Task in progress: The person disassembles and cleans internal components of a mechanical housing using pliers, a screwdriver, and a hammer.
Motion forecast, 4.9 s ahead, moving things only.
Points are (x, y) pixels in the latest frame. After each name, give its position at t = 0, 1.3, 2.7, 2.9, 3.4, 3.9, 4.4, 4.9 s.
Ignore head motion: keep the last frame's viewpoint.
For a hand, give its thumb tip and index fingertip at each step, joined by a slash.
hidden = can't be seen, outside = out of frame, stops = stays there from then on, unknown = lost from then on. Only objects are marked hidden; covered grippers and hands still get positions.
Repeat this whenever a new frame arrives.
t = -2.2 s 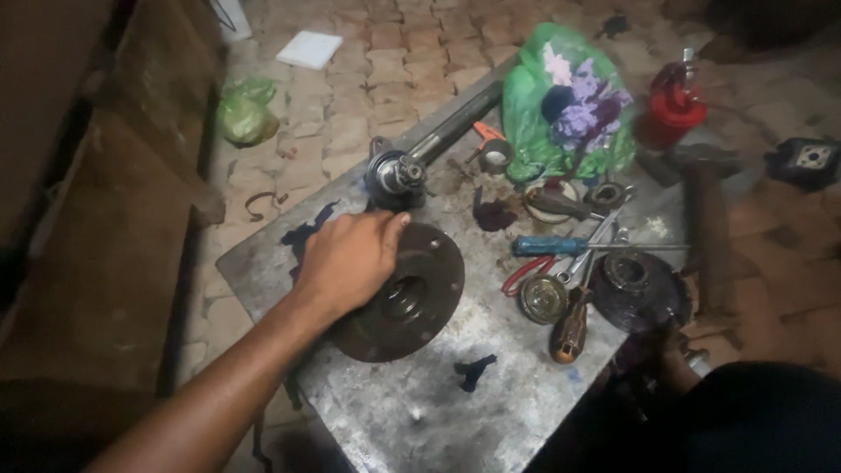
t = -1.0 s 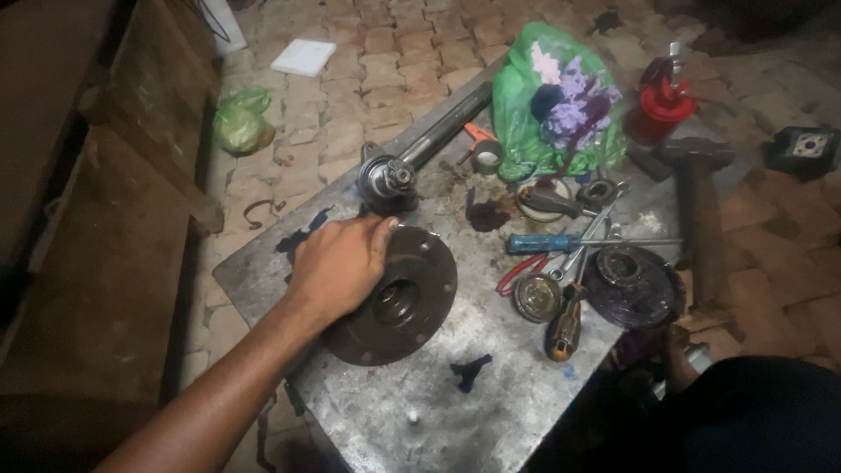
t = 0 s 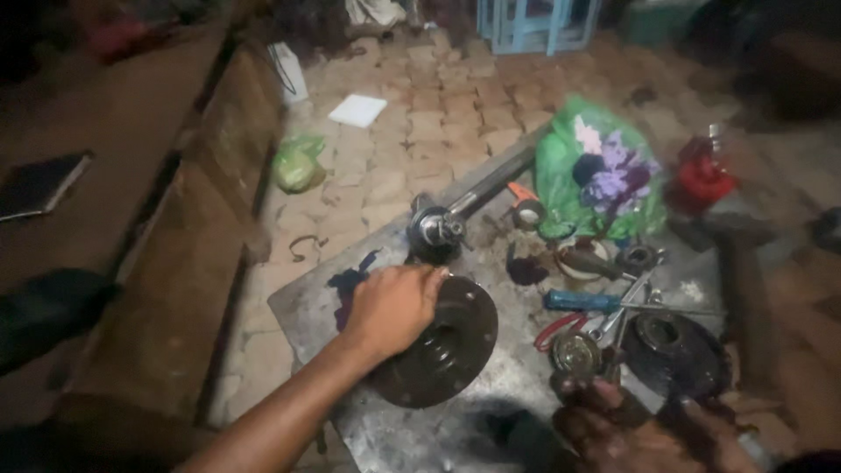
dark metal housing with round flange: (428, 339) (425, 341) (444, 365) (469, 364) (453, 355) (389, 301) stops
left hand: (440, 274)/(433, 283) (441, 271)/(433, 284) (444, 383)/(433, 302) (499, 386)/(471, 300) (479, 352)/(436, 325) (391, 252)/(368, 273) (381, 249)/(360, 273) (393, 254)/(366, 279)
right hand: (683, 397)/(594, 393) (547, 424)/(603, 329) (511, 323)/(532, 291) (537, 314)/(550, 287) (542, 303)/(554, 276) (476, 367)/(483, 324) (456, 333)/(456, 296) (442, 361)/(419, 343)

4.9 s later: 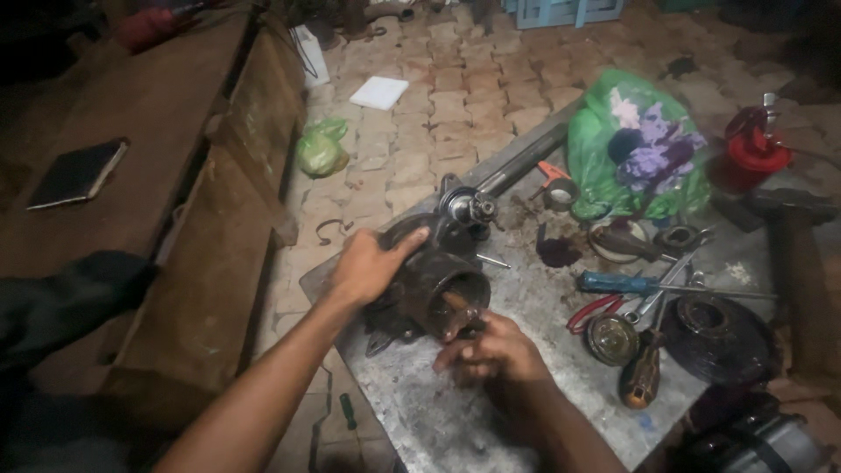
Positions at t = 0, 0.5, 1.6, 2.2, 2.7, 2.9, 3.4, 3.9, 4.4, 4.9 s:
dark metal housing with round flange: (418, 285) (423, 284) (424, 283) (421, 286) (433, 282) stops
left hand: (424, 234)/(397, 260) (436, 241)/(405, 261) (434, 237)/(398, 259) (424, 233)/(394, 258) (434, 236)/(395, 265) (443, 237)/(401, 262) (444, 237)/(408, 259) (443, 237)/(408, 265) (434, 233)/(407, 252) (434, 234)/(404, 258)
right hand: (477, 341)/(452, 323) (490, 311)/(477, 305) (509, 347)/(477, 327) (698, 321)/(643, 305) (779, 367)/(800, 300) (767, 401)/(769, 337) (732, 393)/(788, 321) (738, 383)/(751, 337) (792, 361)/(767, 337) (791, 358)/(804, 380)

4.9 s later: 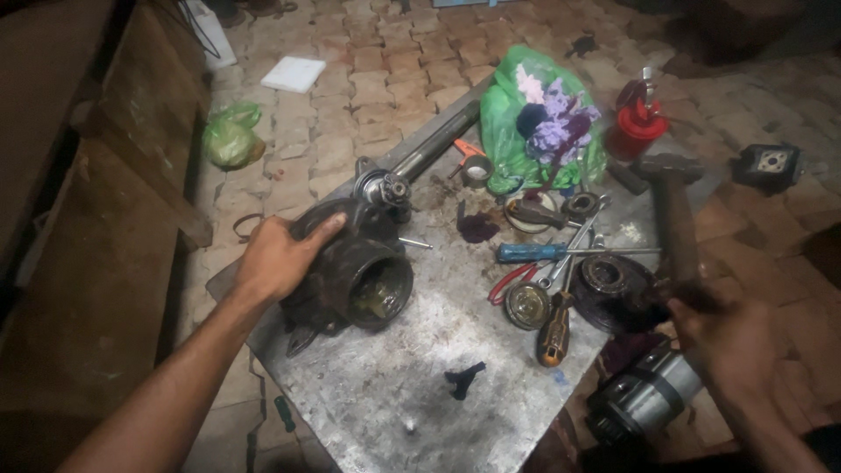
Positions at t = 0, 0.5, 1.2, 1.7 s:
right hand: (675, 309)/(685, 326) (661, 319)/(652, 293) (643, 318)/(635, 282) (451, 321)/(450, 313)

